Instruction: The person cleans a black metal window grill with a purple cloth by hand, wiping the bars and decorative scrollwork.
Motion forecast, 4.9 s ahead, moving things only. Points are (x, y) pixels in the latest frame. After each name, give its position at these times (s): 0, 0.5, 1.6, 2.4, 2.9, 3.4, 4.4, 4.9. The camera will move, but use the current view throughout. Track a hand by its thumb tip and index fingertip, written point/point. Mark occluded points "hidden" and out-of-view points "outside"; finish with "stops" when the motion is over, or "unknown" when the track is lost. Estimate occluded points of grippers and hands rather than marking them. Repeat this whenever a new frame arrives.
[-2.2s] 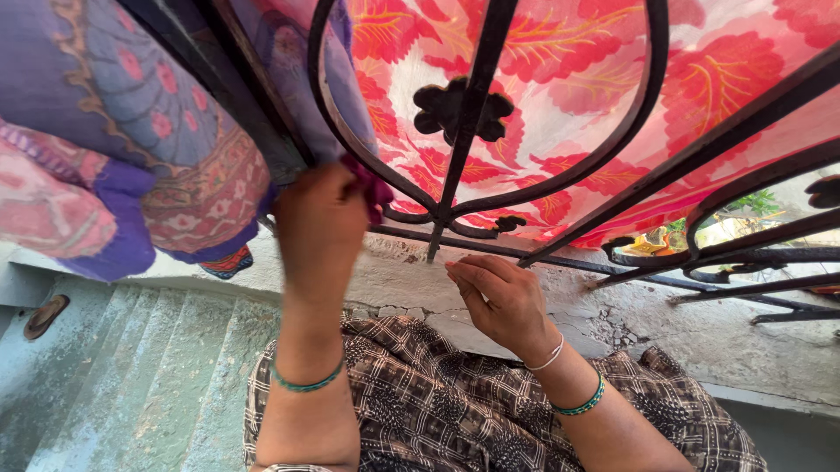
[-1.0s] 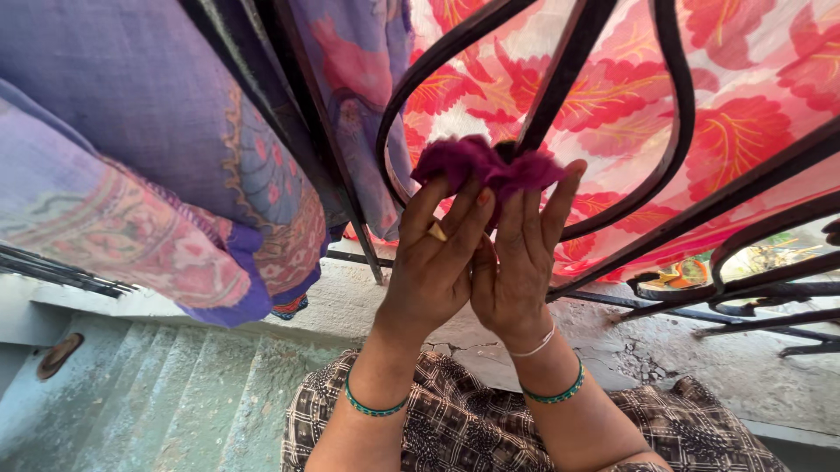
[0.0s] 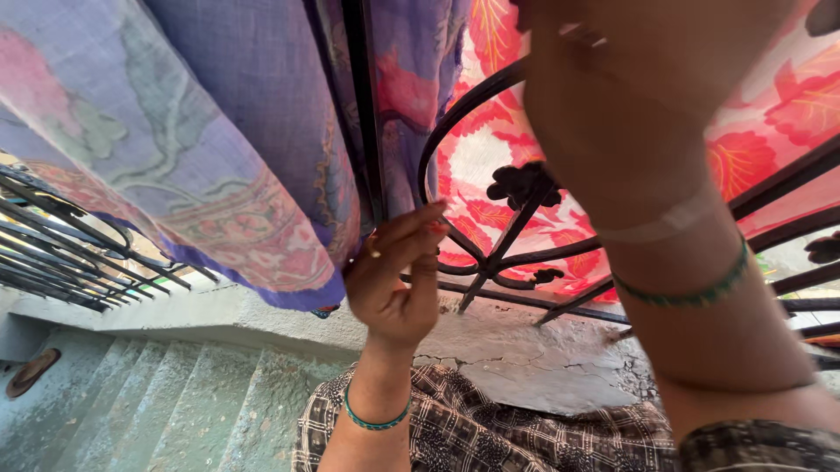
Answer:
purple cleaning cloth: (472, 111) outside (476, 268) (608, 73) (633, 229) (512, 278) (523, 282) (481, 280)
left hand: (433, 240)/(445, 229) (465, 250)/(485, 238) (431, 232)/(446, 225) (472, 243)/(491, 226) (498, 248)/(514, 232) (516, 247)/(516, 241) (452, 215)/(424, 186) (441, 210)/(426, 189)
right hand: (554, 6)/outside (546, 12)/(542, 8) (490, 285)/(476, 269) (658, 83)/(650, 40) (646, 239)/(655, 237) (506, 291)/(514, 286) (535, 289)/(535, 281) (465, 296)/(461, 285)

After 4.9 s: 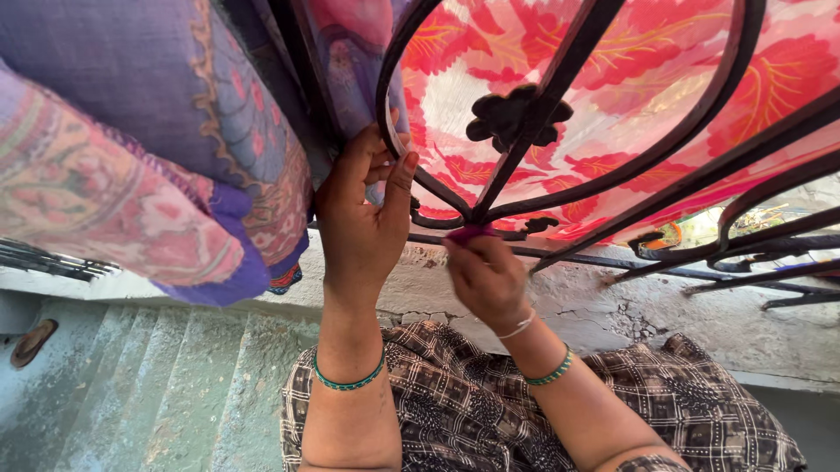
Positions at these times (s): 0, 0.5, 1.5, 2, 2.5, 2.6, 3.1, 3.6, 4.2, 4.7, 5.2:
purple cleaning cloth: (469, 235) (423, 197) (432, 176) outside outside (682, 6) (494, 243) (498, 133) (526, 271) (534, 232) (667, 254)
left hand: (412, 156)/(394, 130) (416, 157)/(401, 132) (364, 178)/(399, 120) (332, 174)/(384, 110) (408, 178)/(426, 117) (430, 179)/(427, 115) (438, 171)/(417, 121) (423, 170)/(431, 132) (514, 225)/(477, 183) (555, 236)/(562, 191) (569, 233)/(591, 190)
right hand: (451, 253)/(446, 242) (403, 239)/(399, 229) (431, 219)/(412, 197) (462, 11)/outside outside outside (521, 234)/(521, 230) (540, 117)/(550, 117) (532, 277)/(524, 268) (542, 248)/(541, 243) (676, 267)/(678, 254)

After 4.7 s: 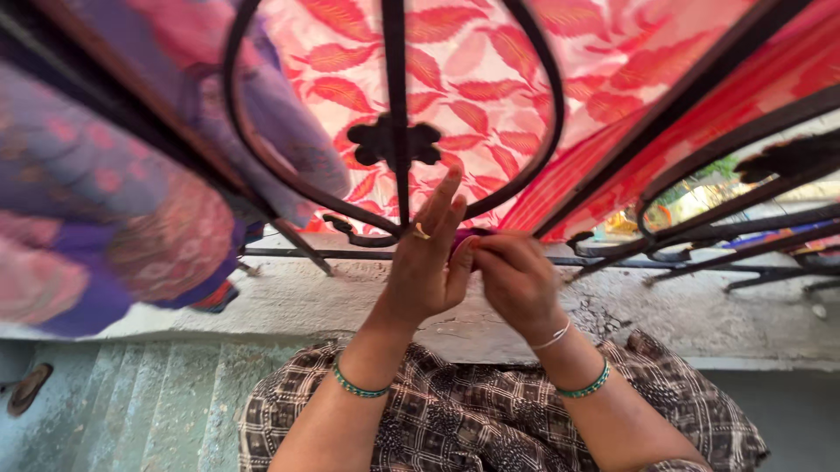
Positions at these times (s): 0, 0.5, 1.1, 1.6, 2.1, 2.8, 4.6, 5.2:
purple cleaning cloth: (469, 240) (595, 246) (578, 246) (717, 259) (710, 246) (684, 239) hidden (657, 206)
left hand: (477, 243)/(469, 201) (498, 237)/(503, 195) (559, 255)/(548, 208) (555, 257)/(548, 229) (553, 255)/(545, 226) (552, 256)/(545, 224) (542, 255)/(535, 233) (533, 251)/(527, 231)
right hand: (480, 254)/(475, 249) (606, 257)/(604, 244) (578, 257)/(581, 253) (734, 251)/(734, 244) (732, 245)/(735, 238) (668, 252)/(676, 248) outside (588, 227)/(575, 206)

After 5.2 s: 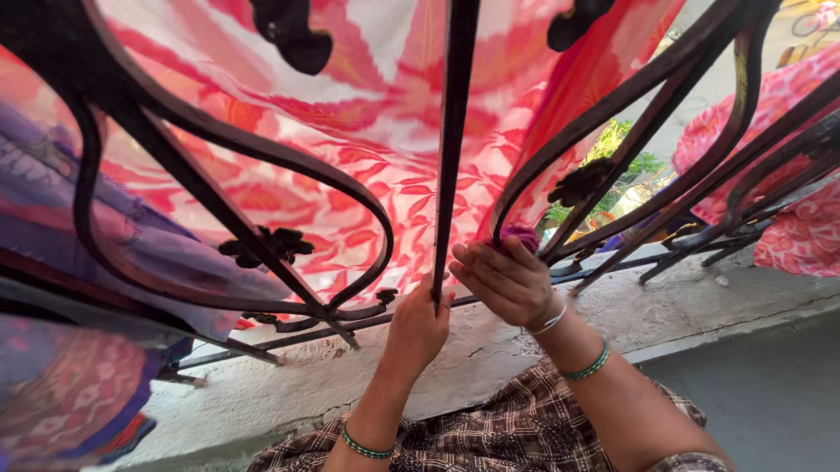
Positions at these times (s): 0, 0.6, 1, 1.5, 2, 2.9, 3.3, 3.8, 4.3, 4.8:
purple cleaning cloth: (517, 239) (769, 73) (686, 186) (689, 204) (631, 202) (566, 207) (551, 231) (611, 234) (615, 199) (586, 199)
right hand: (470, 270)/(452, 256) (788, 73)/(780, 42) (703, 167)/(717, 145) (698, 212)/(732, 180) (633, 185)/(639, 169) (551, 216)/(562, 210) (556, 241)/(555, 226) (590, 230)/(603, 217) (606, 210)/(610, 196) (569, 216)/(565, 206)

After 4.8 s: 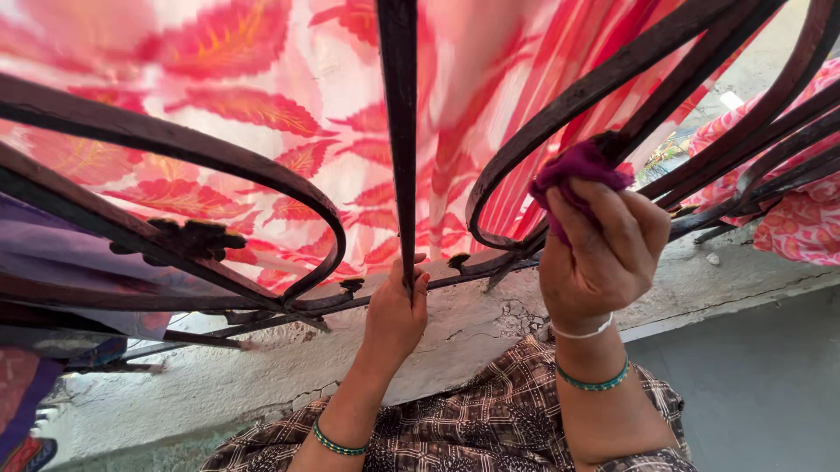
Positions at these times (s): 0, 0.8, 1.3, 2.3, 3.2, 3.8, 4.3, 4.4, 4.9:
purple cleaning cloth: (577, 177) (608, 181) (567, 178) (667, 149) (627, 209) (613, 210) (637, 269) (642, 244) (596, 190)
left hand: (423, 276)/(419, 258) (424, 275)/(419, 259) (423, 277)/(418, 258) (427, 284)/(409, 294) (429, 318)/(404, 304) (575, 291)/(567, 236) (563, 285)/(556, 231) (576, 285)/(585, 264) (574, 214)/(600, 193)
right hand: (556, 196)/(552, 185) (600, 190)/(617, 190) (536, 217)/(561, 190) (622, 141)/(643, 137) (609, 245)/(619, 265) (594, 224)/(626, 199) (701, 269)/(684, 232) (704, 255)/(691, 225) (605, 206)/(616, 191)

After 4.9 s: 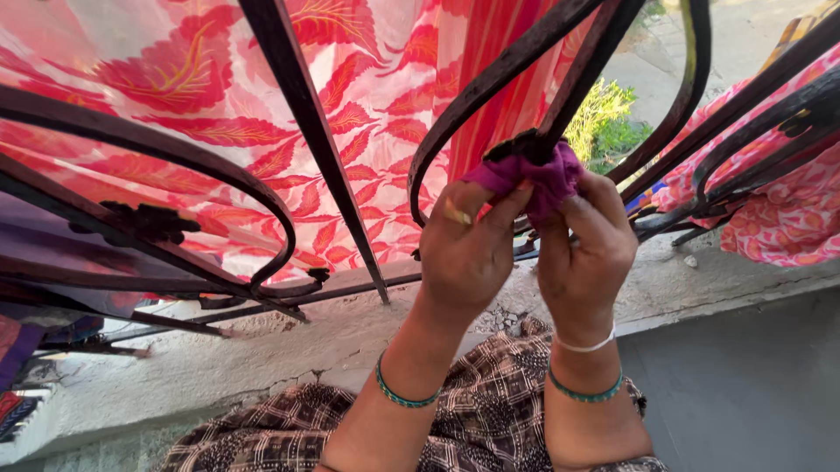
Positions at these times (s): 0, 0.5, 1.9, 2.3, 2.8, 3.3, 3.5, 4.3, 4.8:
purple cleaning cloth: (532, 178) (538, 190) (521, 204) (541, 195) (547, 198) (536, 204) (540, 215) (494, 200) (527, 205)
left hand: (513, 201)/(529, 180) (507, 219)/(527, 194) (387, 262)/(353, 212) (392, 260)/(406, 249) (402, 265)/(398, 267) (400, 265)/(398, 266) (400, 263)/(396, 266) stops
right hand: (544, 194)/(552, 180) (540, 193)/(561, 183) (513, 200)/(536, 204) (499, 174)/(556, 173) (508, 182)/(560, 183) (501, 180)/(545, 178) (524, 186)/(553, 183) (486, 205)/(489, 193) (522, 196)/(534, 189)

